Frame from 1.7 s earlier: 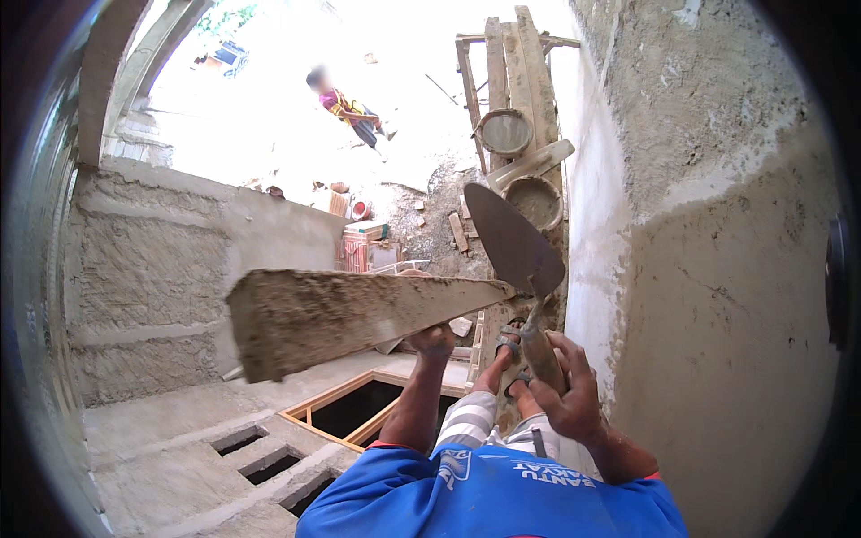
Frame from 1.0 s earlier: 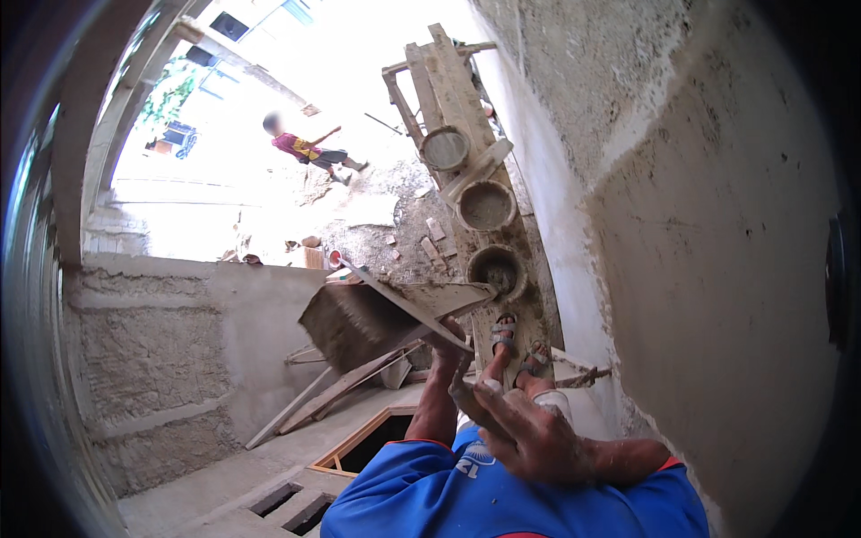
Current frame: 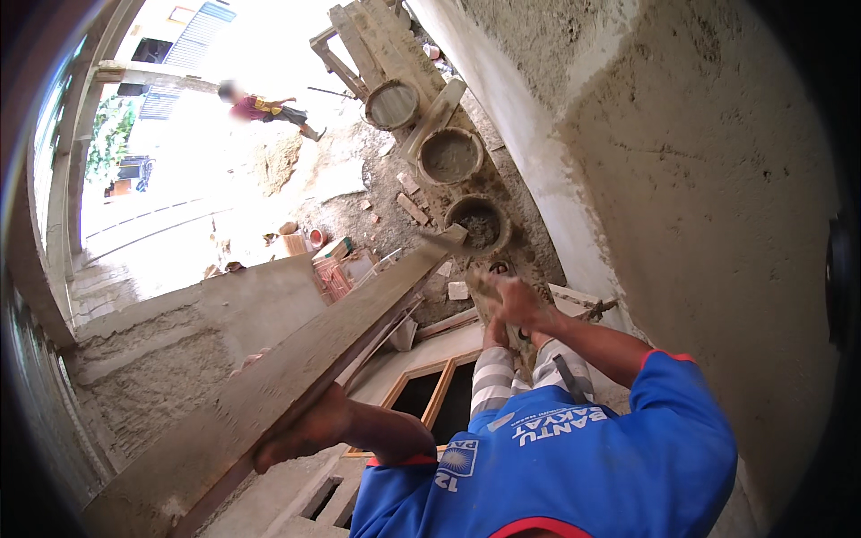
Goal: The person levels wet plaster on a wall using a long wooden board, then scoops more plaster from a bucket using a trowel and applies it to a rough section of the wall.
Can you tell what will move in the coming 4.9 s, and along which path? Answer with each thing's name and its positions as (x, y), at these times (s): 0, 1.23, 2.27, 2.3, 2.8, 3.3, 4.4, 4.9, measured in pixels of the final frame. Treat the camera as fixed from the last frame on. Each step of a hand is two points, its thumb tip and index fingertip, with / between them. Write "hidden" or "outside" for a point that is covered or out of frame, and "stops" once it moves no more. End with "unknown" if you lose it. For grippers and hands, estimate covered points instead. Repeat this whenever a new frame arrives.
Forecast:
long wooden screed board: (316, 360) (249, 374) (290, 297) (291, 298) (306, 279) (264, 383) (225, 67) outside
pointed metal trowel: (455, 247) (452, 194) (287, 157) (249, 191) (408, 292) (461, 239) (610, 298) (616, 334)
left hand: (254, 468)/(219, 398) (231, 468)/(166, 359) (249, 324)/(280, 263) (253, 320)/(287, 264) (238, 312)/(255, 257) (199, 457)/(165, 372) (88, 146)/(141, 37) outside
right hand: (492, 300)/(482, 265) (479, 284)/(467, 247) (525, 426)/(510, 337) (538, 470)/(526, 413) (553, 414)/(522, 354) (515, 305)/(494, 268) (599, 333)/(610, 310) (606, 369)/(620, 351)

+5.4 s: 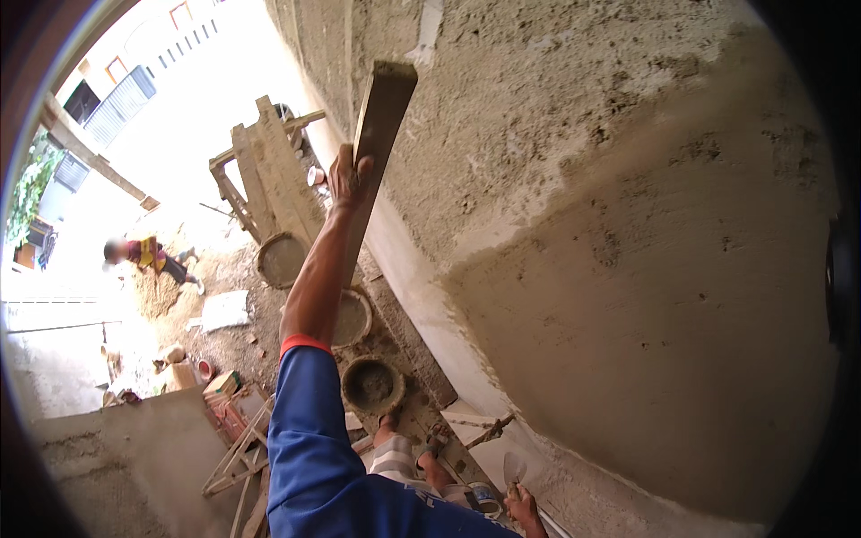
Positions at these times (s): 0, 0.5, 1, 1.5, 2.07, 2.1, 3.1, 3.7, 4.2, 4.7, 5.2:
long wooden screed board: (367, 172) (416, 168) (419, 144) (389, 170) (363, 252) stops
pointed metal trowel: (514, 471) (518, 473) (509, 491) (515, 486) (539, 511) (541, 510) (522, 499) (513, 479) (508, 496) (517, 513) (494, 515)
left hand: (372, 156)/(355, 153) (438, 158)/(417, 149) (451, 165)/(420, 140) (451, 243)/(412, 212) (430, 428)/(420, 421) (428, 430)/(418, 423) (392, 460)/(385, 460) (476, 479)/(469, 477) (491, 491)/(484, 494) (476, 491)/(466, 485) (458, 488)/(449, 483)
right hand: (505, 501)/(518, 486) (504, 505)/(520, 489) (495, 519)/(510, 506) (499, 514)/(513, 501) (530, 529)/(527, 534) (532, 531)/(528, 536) (528, 523)/(530, 522) (517, 508)/(518, 504) (502, 506)/(503, 499) (492, 525)/(493, 524) (492, 517)/(494, 517)

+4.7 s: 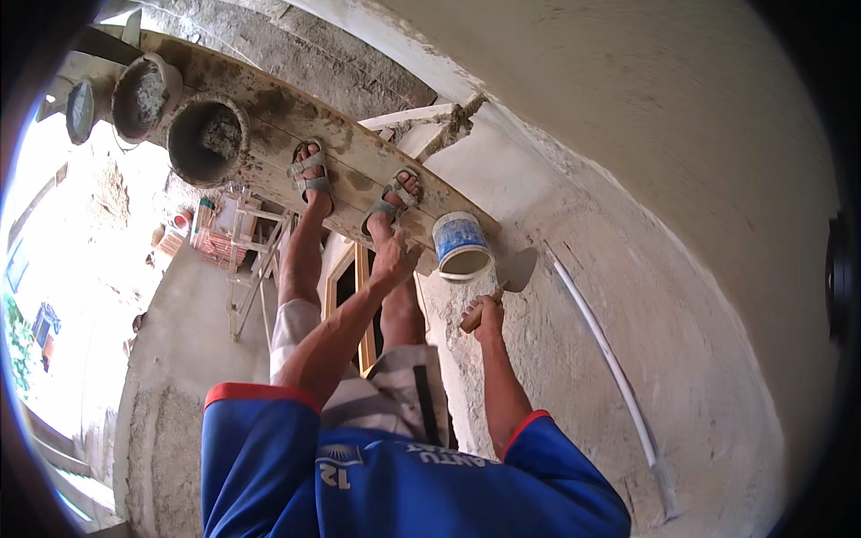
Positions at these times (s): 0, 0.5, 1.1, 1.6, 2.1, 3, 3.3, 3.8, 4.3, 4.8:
pointed metal trowel: (514, 273) (485, 270) (373, 200) (200, 301) (191, 306) (183, 277) (230, 231) (476, 183) (518, 238) (486, 234)
small blue and white pail: (461, 247) (466, 247) (354, 171) (196, 229) (245, 216) (235, 189) (207, 202) (401, 189) (458, 229) (445, 228)
mortar-caked dark bucket: (207, 139) (207, 139) (207, 139) (207, 139) (207, 139) (207, 139) (207, 139) (207, 139) (220, 127) (268, 137)
left hand: (426, 248)/(411, 237) (397, 245)/(385, 236) (335, 196)/(345, 200) (274, 202)/(291, 191) (285, 229)/(300, 214) (291, 231)/(303, 216) (270, 203)/(284, 192) (214, 173)/(221, 171) (226, 169)/(227, 167) (262, 190)/(265, 182)
right hand: (475, 299)/(479, 294) (481, 276)/(485, 274) (391, 279)/(391, 259) (247, 315)/(228, 293) (227, 307)/(211, 286) (215, 280)/(203, 264) (268, 283)/(258, 259) (451, 259)/(455, 250) (490, 275)/(496, 269) (464, 275)/(468, 271)

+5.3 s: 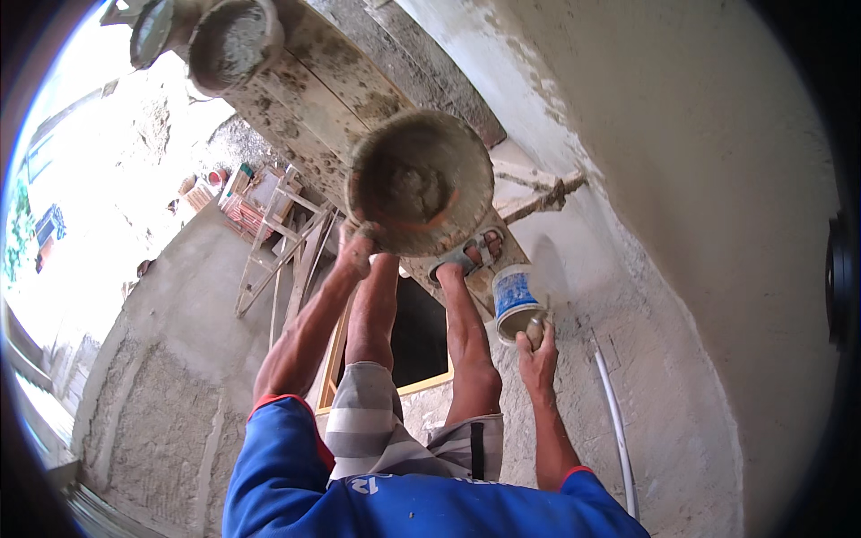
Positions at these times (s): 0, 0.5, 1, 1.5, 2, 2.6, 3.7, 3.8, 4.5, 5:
pointed metal trowel: (538, 315) (454, 199) (388, 227) (363, 152) (359, 179) (327, 125) (288, 155) (283, 112) (297, 95) (346, 124)
mortar-caked dark bucket: (420, 183) (413, 201) (344, 197) (308, 189) (326, 179) (258, 173) (278, 156) (286, 130) (298, 117) (326, 120)
left hand: (377, 224)/(377, 221) (386, 249)/(385, 223) (351, 249)/(349, 225) (330, 237)/(327, 227) (341, 238)/(340, 220) (295, 221)/(295, 203) (306, 208)/(300, 196) (313, 184)/(310, 177) (325, 167)/(320, 160) (342, 165)/(339, 158)
right hand: (523, 335)/(540, 320) (485, 239)/(491, 213) (411, 274)/(421, 251) (433, 187)/(426, 173) (420, 215)/(414, 198) (377, 134)/(395, 131) (334, 177)/(329, 165) (341, 138)/(338, 128) (337, 110)/(333, 99) (383, 111)/(389, 110)

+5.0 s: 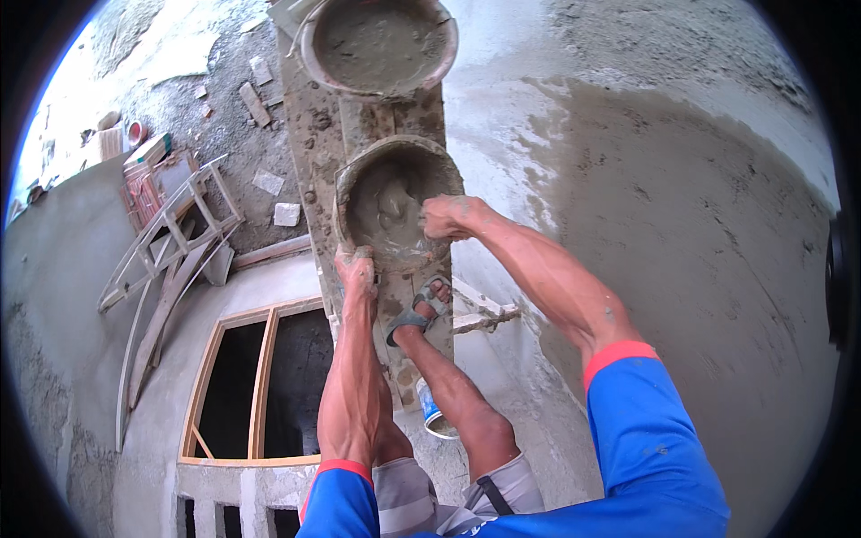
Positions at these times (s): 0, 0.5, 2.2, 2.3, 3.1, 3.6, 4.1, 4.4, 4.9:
pointed metal trowel: (400, 213) (377, 214) (395, 173) (398, 171) (408, 3) (380, 24) (357, 53) (362, 43) (415, 146)
left hand: (370, 249)/(362, 237) (359, 247)/(353, 237) (376, 254)/(364, 245) (378, 253)/(366, 245) (375, 257)/(368, 254) (359, 283)/(353, 277) (366, 278)/(357, 268) (375, 258)/(366, 249) (375, 251)/(367, 243)
right hand: (451, 227)/(451, 227) (397, 242)/(393, 237) (439, 217)/(431, 202) (437, 212)/(431, 199) (454, 30)/(453, 22) (414, 33)/(413, 22) (393, 62)/(400, 62) (405, 67)/(409, 71) (489, 185)/(473, 161)

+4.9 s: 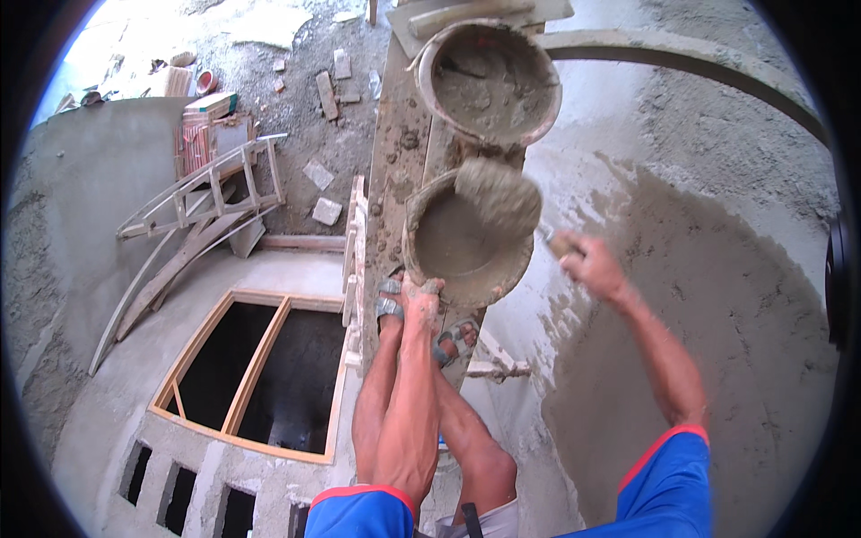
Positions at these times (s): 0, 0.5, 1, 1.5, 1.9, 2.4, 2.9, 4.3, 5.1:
pointed metal trowel: (504, 200) (491, 209) (473, 258) (478, 213) (456, 260) (465, 211) (452, 258) (515, 106) (474, 92)
left hand: (431, 282)/(424, 272) (432, 283)/(421, 265) (436, 285)/(424, 268) (425, 285)/(415, 268) (423, 284)/(414, 268) (422, 283)/(413, 268) (424, 285)/(416, 271) (436, 279)/(422, 263) (406, 308)/(398, 295)
right hand: (560, 257)/(551, 230) (540, 257)/(528, 240) (503, 272)/(504, 269) (508, 272)/(511, 252) (491, 302)/(487, 294) (488, 244)/(489, 238) (488, 294)/(491, 292) (538, 118)/(543, 123) (509, 117)/(509, 125)

